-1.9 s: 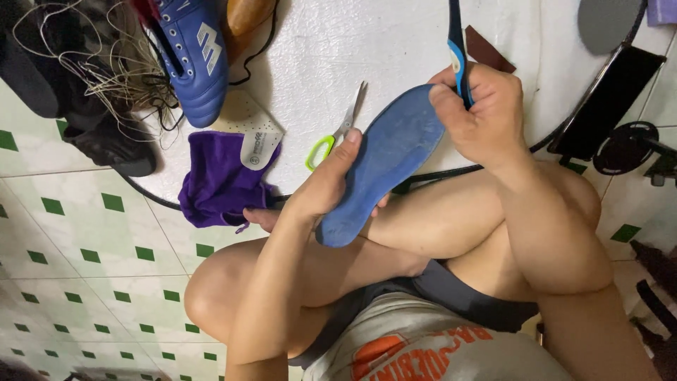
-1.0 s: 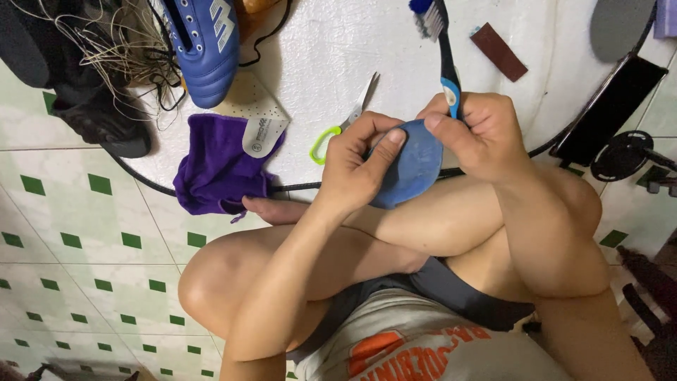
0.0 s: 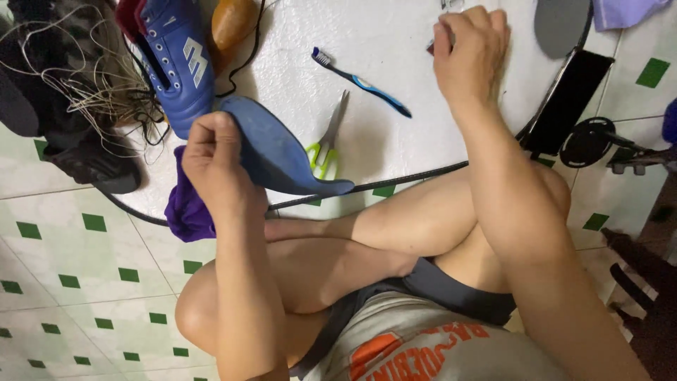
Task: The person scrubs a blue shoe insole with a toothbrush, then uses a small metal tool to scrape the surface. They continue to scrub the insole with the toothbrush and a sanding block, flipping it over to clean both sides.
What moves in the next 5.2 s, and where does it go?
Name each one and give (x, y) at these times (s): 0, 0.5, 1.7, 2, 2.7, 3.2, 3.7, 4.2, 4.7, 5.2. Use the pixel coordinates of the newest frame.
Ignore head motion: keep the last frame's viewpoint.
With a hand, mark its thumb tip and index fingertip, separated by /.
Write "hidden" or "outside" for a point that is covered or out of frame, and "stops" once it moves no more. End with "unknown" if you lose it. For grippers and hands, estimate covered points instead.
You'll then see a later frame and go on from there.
blue shoe insole: (275, 153) (305, 156) (360, 204) (335, 186) (356, 206) (362, 171) (379, 166) (368, 162) (375, 167) (377, 170)
small metal blade: (443, 5) outside (378, 140) (383, 140) (372, 140) (391, 123) (383, 124) (372, 152) (378, 133) (376, 140)
left hand: (226, 121)/(232, 125) (268, 124)/(276, 127) (369, 140)/(371, 145) (316, 112)/(329, 125) (369, 142)/(370, 138) (333, 124)/(346, 127) (361, 140)/(368, 133) (348, 146)/(362, 146) (360, 139)/(369, 139) (358, 147)/(368, 147)
right hand: (439, 26)/(440, 20) (450, 7)/(452, 5) (386, 154)/(379, 130) (400, 152)/(393, 116) (386, 152)/(373, 125) (397, 129)/(399, 127) (392, 138)/(399, 139) (379, 166)/(381, 154) (389, 148)/(393, 142) (393, 156)/(391, 150)

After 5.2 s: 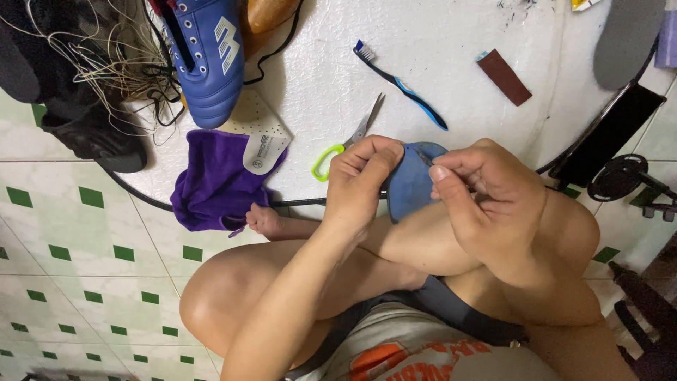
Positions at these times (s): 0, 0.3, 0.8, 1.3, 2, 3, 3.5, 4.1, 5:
right hand: (437, 175)/(439, 170) (439, 170)/(437, 165) (436, 167)/(433, 160) (441, 166)/(439, 162) (436, 165)/(437, 160) (438, 167)/(438, 159) (439, 161)/(434, 164) stops

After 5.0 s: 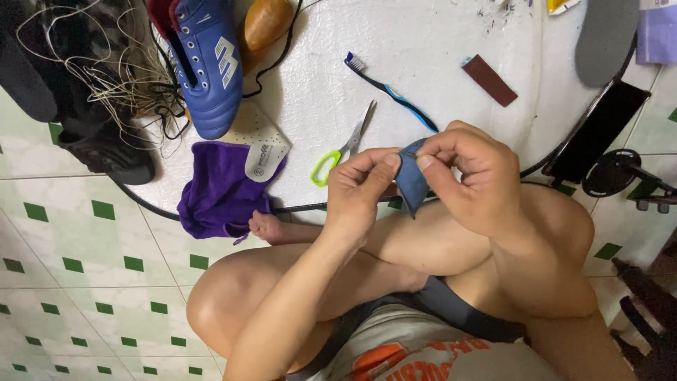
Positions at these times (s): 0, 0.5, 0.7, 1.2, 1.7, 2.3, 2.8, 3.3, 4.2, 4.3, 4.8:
blue shoe insole: (411, 178) (410, 169) (398, 165) (400, 164) (398, 171) (399, 175) (400, 173) (399, 176) (392, 175) (392, 175) (396, 158)
small metal blade: (413, 156) (432, 128) (418, 129) hidden hidden (414, 111) (419, 108) (416, 109) (395, 143) (393, 148) (398, 139)
left hand: (393, 156)/(404, 152) (382, 151)/(393, 147) (374, 144)/(388, 144) (385, 143)/(391, 143) (388, 141)/(388, 151) (392, 154)/(382, 151) (363, 153)/(377, 143) (375, 156)/(394, 153) (382, 150)/(389, 161) (384, 150)/(391, 162) (378, 140)/(382, 141)
right hand: (423, 155)/(419, 158) (451, 131)/(432, 126) (428, 138)/(401, 135) (426, 127)/(412, 115) (425, 127)/(413, 114) (425, 124)/(418, 107) (431, 124)/(424, 107) (430, 125)/(420, 108) (400, 154)/(398, 155) (400, 155)/(397, 161) (409, 136)/(406, 142)

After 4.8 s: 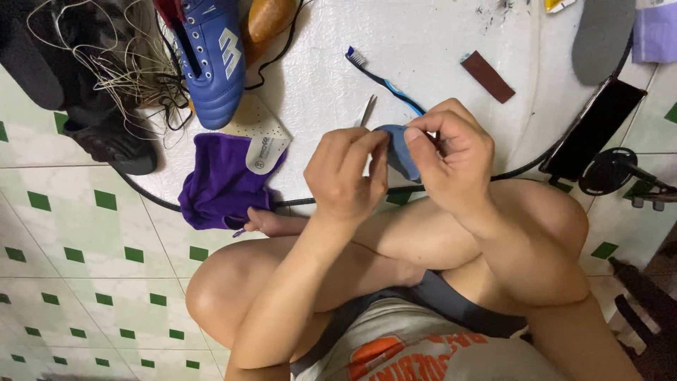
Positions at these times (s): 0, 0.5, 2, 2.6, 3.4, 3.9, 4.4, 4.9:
blue shoe insole: (399, 150) (398, 152) (399, 152) (398, 168) (389, 165) (391, 167) stops
small metal blade: (401, 131) (407, 121) hidden (409, 128) (407, 145) (402, 146) stops
left hand: (381, 132)/(385, 132) (391, 139)/(393, 133) (328, 133)/(339, 149) (385, 139)/(393, 143) (378, 133)/(384, 138) (381, 137)/(389, 141) stops
right hand: (412, 129)/(409, 135) (408, 134)/(402, 135) (419, 128)/(413, 132) (418, 135)/(408, 143) (416, 149)/(415, 147) (415, 147)/(411, 145) stops

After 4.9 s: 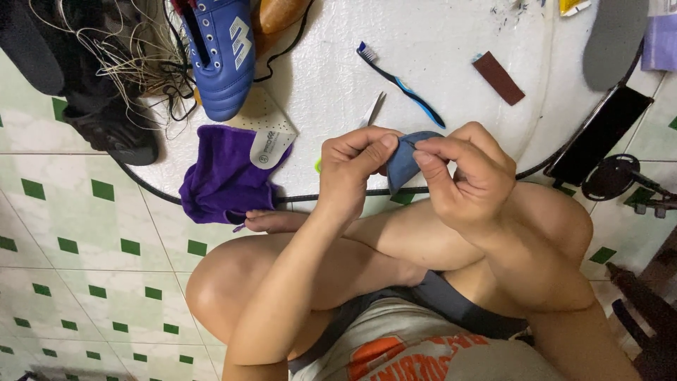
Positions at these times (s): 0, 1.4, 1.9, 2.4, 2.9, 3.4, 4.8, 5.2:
small metal blade: (410, 145) (412, 143) (417, 143) (422, 134) (419, 135) (417, 137) hidden (454, 80)
left hand: (394, 136)/(401, 137) (398, 139)/(405, 137) (395, 136)/(404, 134) (393, 135)/(405, 129) (393, 135)/(405, 129) (392, 133)/(405, 129) (378, 125)/(385, 128) (410, 150)/(405, 133)
right hand: (423, 144)/(420, 143) (421, 142)/(416, 145) (428, 143)/(425, 143) (433, 132)/(427, 133) (429, 133)/(424, 136) (427, 135)/(420, 139) (421, 119)/(412, 104) (421, 112)/(417, 125)

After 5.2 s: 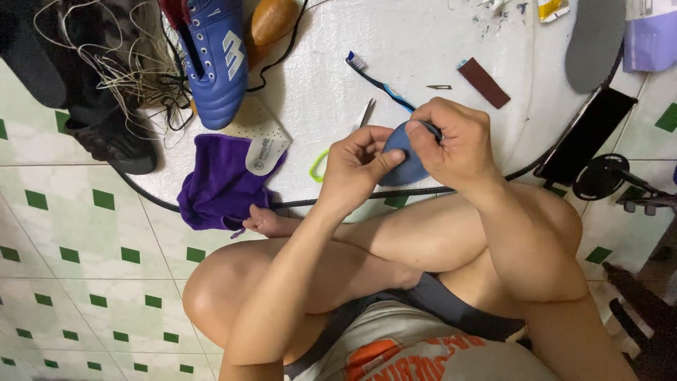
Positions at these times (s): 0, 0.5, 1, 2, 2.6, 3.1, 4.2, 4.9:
blue shoe insole: (405, 159) (407, 164) (404, 169) (390, 170) (388, 172) (393, 175) (387, 195) (388, 193)
brown sanding block: (483, 83) (483, 83) (483, 83) (483, 83) (483, 83) (474, 74) (418, 136) (418, 141)
left hand: (403, 154)/(398, 138) (399, 154)/(395, 142) (397, 155)/(394, 144) (374, 131)/(385, 136) (369, 123)/(382, 135) (387, 144)/(397, 144) (387, 167)/(403, 145) (384, 170)/(406, 146)
right hand: (412, 117)/(408, 129) (417, 129)/(419, 127) (412, 132)/(419, 134) (431, 104)/(417, 144) (389, 149)/(415, 158) (471, 87)/(490, 65) (433, 143)/(414, 136) (433, 149)/(419, 134)

